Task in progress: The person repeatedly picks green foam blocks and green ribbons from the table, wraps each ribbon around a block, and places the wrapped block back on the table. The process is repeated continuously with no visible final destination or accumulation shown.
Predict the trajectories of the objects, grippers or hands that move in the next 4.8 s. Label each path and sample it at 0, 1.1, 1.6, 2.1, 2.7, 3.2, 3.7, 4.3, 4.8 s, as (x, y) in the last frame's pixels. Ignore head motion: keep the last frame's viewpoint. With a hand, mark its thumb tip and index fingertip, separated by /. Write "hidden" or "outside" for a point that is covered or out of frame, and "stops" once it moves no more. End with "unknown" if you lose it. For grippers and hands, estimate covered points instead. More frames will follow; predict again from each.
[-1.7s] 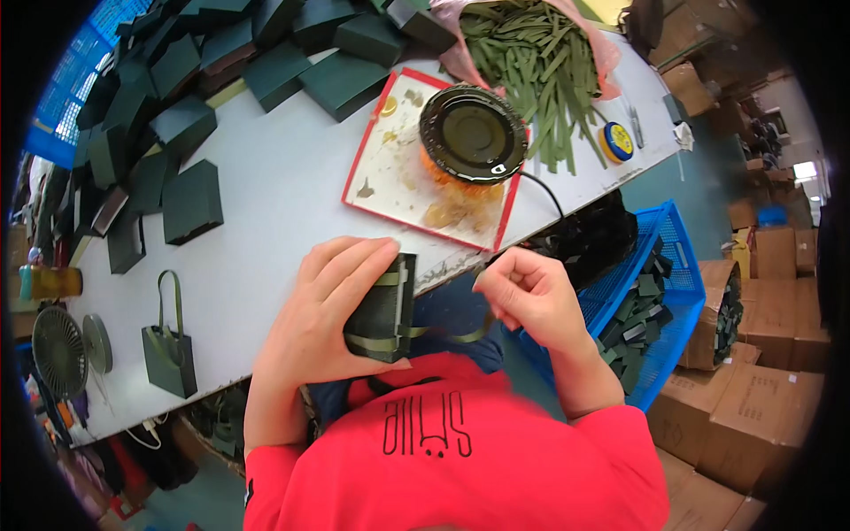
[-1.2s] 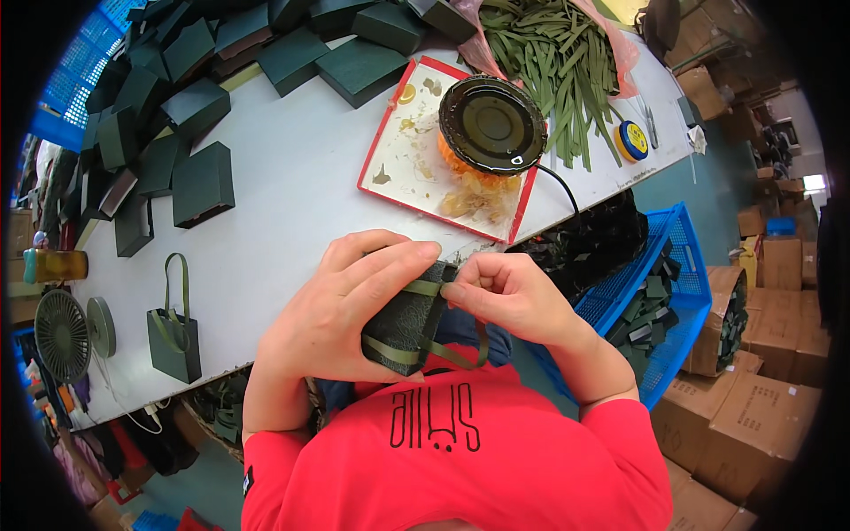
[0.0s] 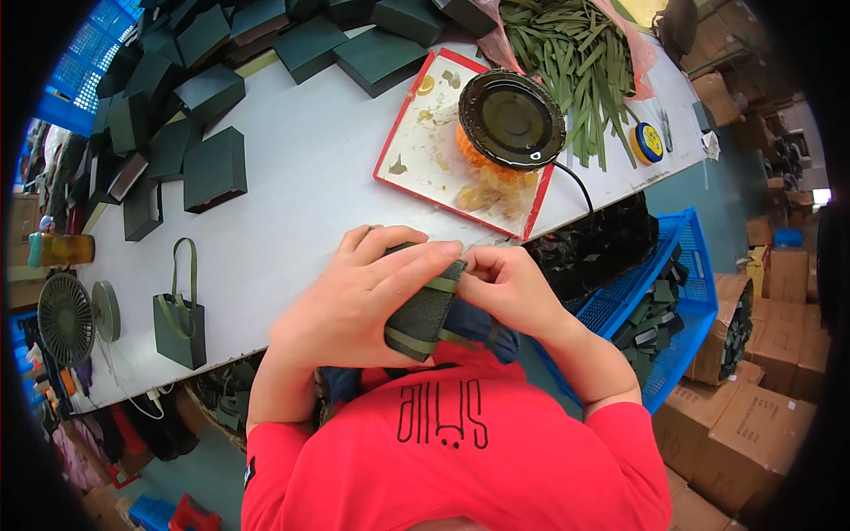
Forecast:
dark green box: (422, 305) (408, 273) (401, 274) (403, 273) (326, 272) (164, 333) (180, 335) stops
dark green box: (214, 170) (214, 170) (214, 170) (214, 170) (214, 170) (214, 170) (227, 168) (254, 202) (286, 211)
olive green ribbon: (489, 340) (467, 252) (473, 249) (453, 254) (423, 229) (184, 263) hidden hidden (186, 243)
olive green ribbon: hidden hidden hidden hidden hidden hidden (624, 134) (620, 140) (617, 166)
left hand: (421, 353)/(451, 249) (421, 312)/(445, 222) (424, 301)/(442, 211) (422, 305)/(435, 212) (375, 298)/(336, 200) (185, 323)/(141, 308) (246, 192)/(222, 151) (276, 249)/(237, 184) (301, 251)/(259, 170)
right hand: (450, 278)/(454, 290) (441, 309)/(443, 303) (423, 321)/(420, 271) (430, 295)/(444, 249) (572, 226)/(580, 213) (572, 222)/(568, 203) (619, 204)/(609, 219) (624, 158)/(632, 170) (620, 166)/(613, 153)

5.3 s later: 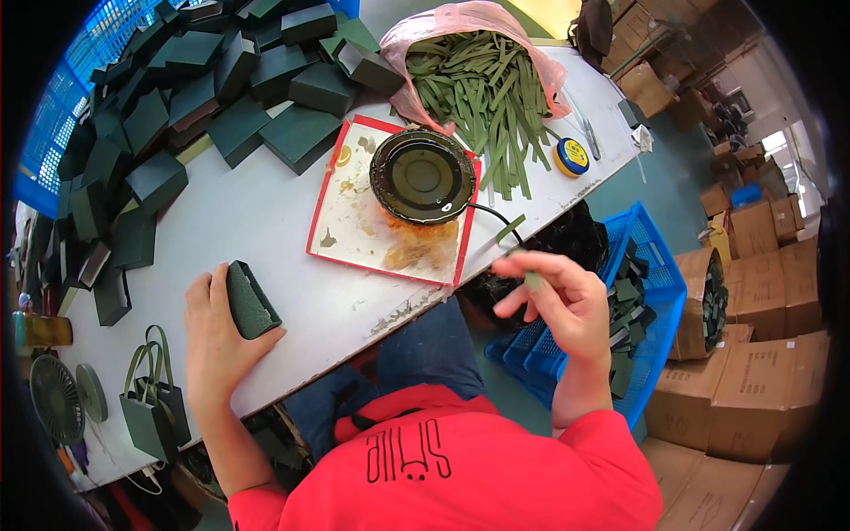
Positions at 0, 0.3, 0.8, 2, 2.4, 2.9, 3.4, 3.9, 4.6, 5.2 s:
dark green box: (251, 300) (258, 305) hidden (314, 333) (324, 341) (334, 351) (309, 326) (299, 341) (324, 337) (329, 337)
olive green ribbon: (511, 232) (508, 231) (465, 230) (373, 349) (355, 358) (361, 368) (352, 343) (397, 322) (405, 308) (418, 312)
right hand: (528, 286)/(512, 258) (499, 247)/(486, 236) (466, 218)/(461, 229) (389, 350)/(396, 352) (354, 365)/(371, 368) (352, 370)/(371, 382) (399, 369)/(394, 378) (473, 265)/(443, 253) (462, 230)/(453, 240) (459, 226)/(457, 240)

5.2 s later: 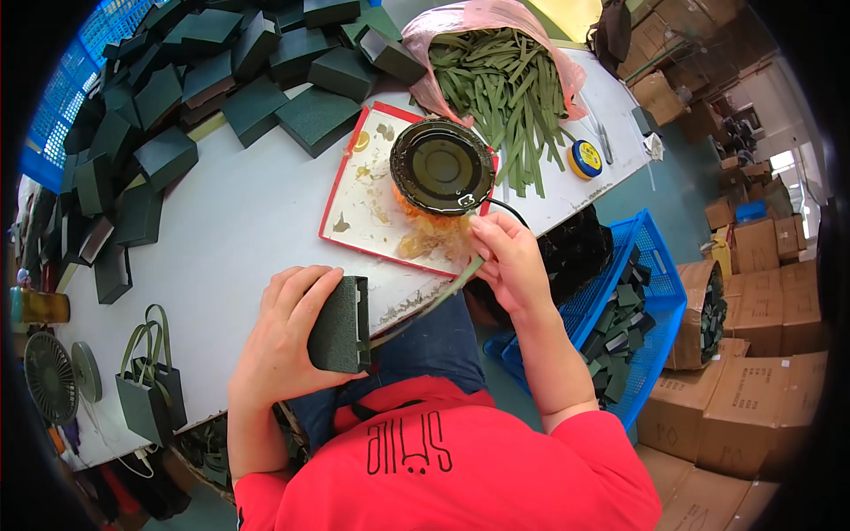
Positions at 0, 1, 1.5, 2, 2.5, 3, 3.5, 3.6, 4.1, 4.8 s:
dark green box: (339, 324) (352, 355) (352, 354) (351, 351) (239, 306) (202, 289) (274, 290) (283, 292) (291, 296) (294, 296)
olive green ribbon: (432, 303) (424, 383) (430, 380) (422, 382) (245, 207) (162, 258) (272, 301) (278, 301) (290, 314) (296, 312)
olive green ribbon: hidden hidden hidden hidden (517, 155) (515, 167) (514, 207) (500, 207) (490, 206) (485, 213)
left hand: (356, 367)/(340, 274) (360, 387)/(366, 294) (356, 381)/(362, 297) (355, 383)/(357, 298) (233, 303)/(210, 265) (202, 302)/(186, 329) (285, 336)/(282, 279) (290, 331)/(286, 267) (305, 331)/(290, 265) (310, 329)/(284, 262)
right hand: (475, 220)/(472, 233) (387, 325)/(405, 336) (394, 319)/(394, 334) (386, 325)/(388, 331) (522, 185)/(519, 176) (519, 175)/(523, 167) (530, 213)/(522, 214) (513, 230)/(505, 234) (479, 212)/(474, 223) (484, 216)/(488, 231)

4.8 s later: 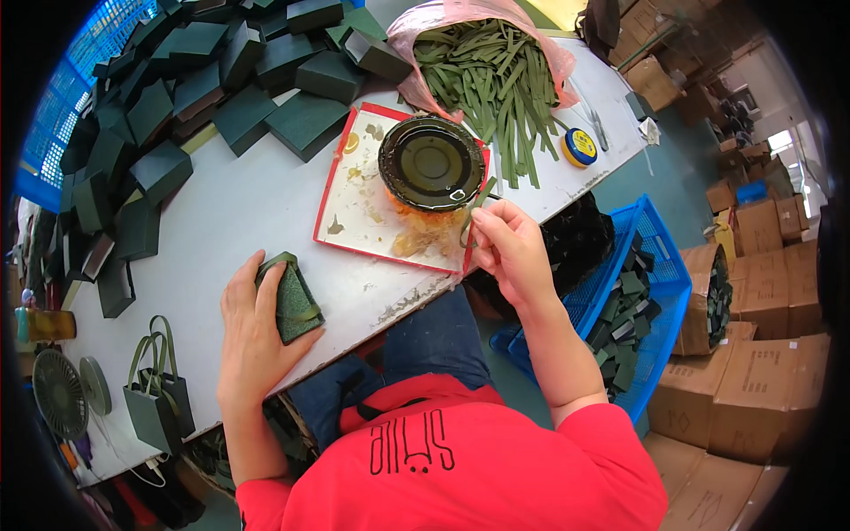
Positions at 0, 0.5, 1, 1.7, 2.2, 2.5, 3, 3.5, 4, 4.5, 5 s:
dark green box: (292, 300) (327, 322) (339, 333) (326, 315) (297, 327) (287, 326) (314, 326) (320, 326) (332, 331) (343, 345) (350, 348)
olive green ribbon: (295, 316) (305, 338) (319, 349) (299, 331) (269, 336) (258, 335) (288, 337) (295, 338) (305, 340) (316, 352) (326, 354)
olive green ribbon: (477, 207) (373, 349) (378, 347) (377, 332) (421, 297) (404, 301) (410, 295) (410, 301) (392, 351) (390, 372) (394, 360)
left hand: (310, 332)/(281, 268) (351, 364)/(330, 280) (355, 370)/(345, 292) (355, 356)/(320, 272) (326, 369)/(288, 288) (317, 368)/(276, 288) (339, 367)/(309, 291) (343, 370)/(317, 292) (350, 375)/(328, 287) (358, 381)/(345, 295) (359, 379)/(355, 306)
right hand: (476, 210)/(481, 225) (376, 344)/(390, 346) (367, 352)/(390, 358) (378, 364)/(374, 386) (478, 258)/(451, 242) (494, 242)/(472, 226) (469, 212)/(459, 224) (461, 208)/(457, 224) (416, 298)/(416, 306) (377, 311)/(391, 321) (381, 311)/(388, 326)

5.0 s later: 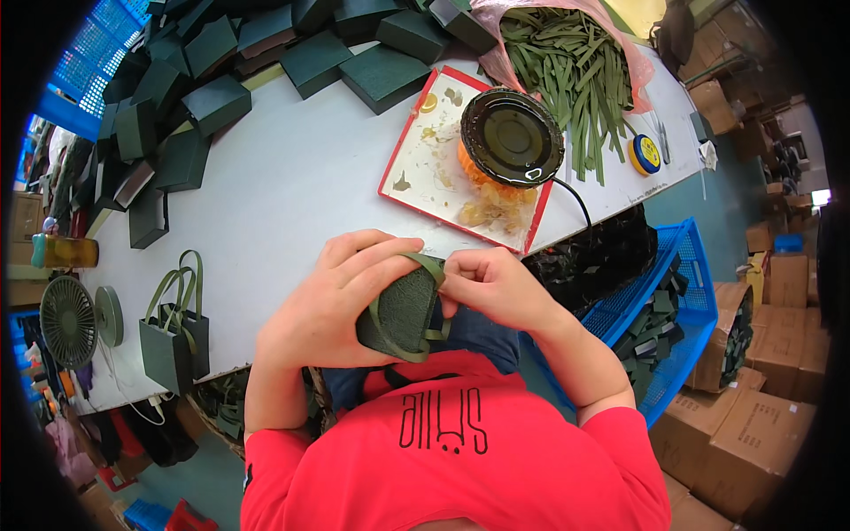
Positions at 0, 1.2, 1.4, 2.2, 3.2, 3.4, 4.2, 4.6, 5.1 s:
dark green box: (401, 309) (383, 303) (361, 273) (183, 388) hidden hidden hidden hidden hidden
dark green box: (134, 183) (134, 183) (134, 183) (134, 183) (165, 171) (191, 175) (321, 283) (314, 248) (307, 265)
dark green box: (181, 161) (181, 161) (181, 161) (181, 161) (224, 159) (251, 178) stops
dark green box: (147, 218) (147, 218) (147, 218) (147, 218) (147, 218) (171, 259) (191, 233) stops
olive green ribbon: (375, 312) (359, 307) (347, 280) hidden hidden hidden hidden hidden hidden
olive green ribbon: (445, 329) (451, 308) (422, 276) (168, 325) hidden hidden hidden hidden hidden
left hand: (402, 343)/(418, 266) (389, 342)/(392, 253) (377, 318)/(351, 224) (203, 386)/(164, 373) (201, 164)/(175, 154) (224, 184)/(200, 161) (345, 261)/(324, 227) (347, 271)/(323, 210) (327, 295)/(321, 231)
right hand: (438, 276)/(441, 293) (518, 234)/(511, 240) (590, 269)/(578, 297) (480, 299)/(483, 287) (596, 241)/(596, 237) (616, 225)/(614, 222) (606, 183)/(609, 182) (605, 179)/(605, 184) (591, 178)/(598, 179)

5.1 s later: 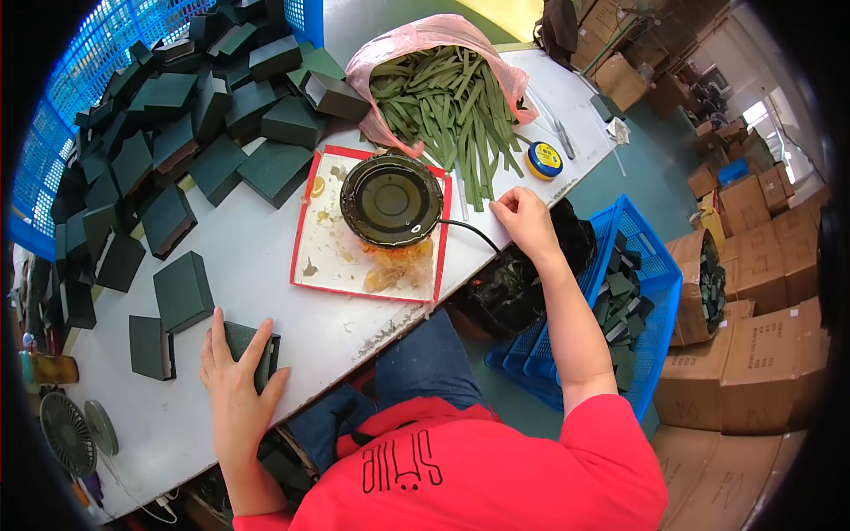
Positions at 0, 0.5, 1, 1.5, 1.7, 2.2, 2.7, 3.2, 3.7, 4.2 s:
dark green box: (250, 358) (247, 368) (277, 355) stops
olive green ribbon: hidden hidden hidden (488, 195) (489, 177) (488, 172) (485, 173) (487, 166) (487, 184) (504, 229)
left hand: (278, 379)/(257, 326) (273, 423)/(232, 337) (297, 392)/(255, 315) stops
right hand: (496, 203)/(505, 201) (494, 197)/(505, 198) (495, 195)/(504, 198) (505, 201)/(498, 195) (498, 185)/(498, 181) (491, 170)/(487, 159) (480, 169)/(481, 171) (493, 154)/(492, 147) (497, 157)/(498, 148) (505, 231)/(494, 219)

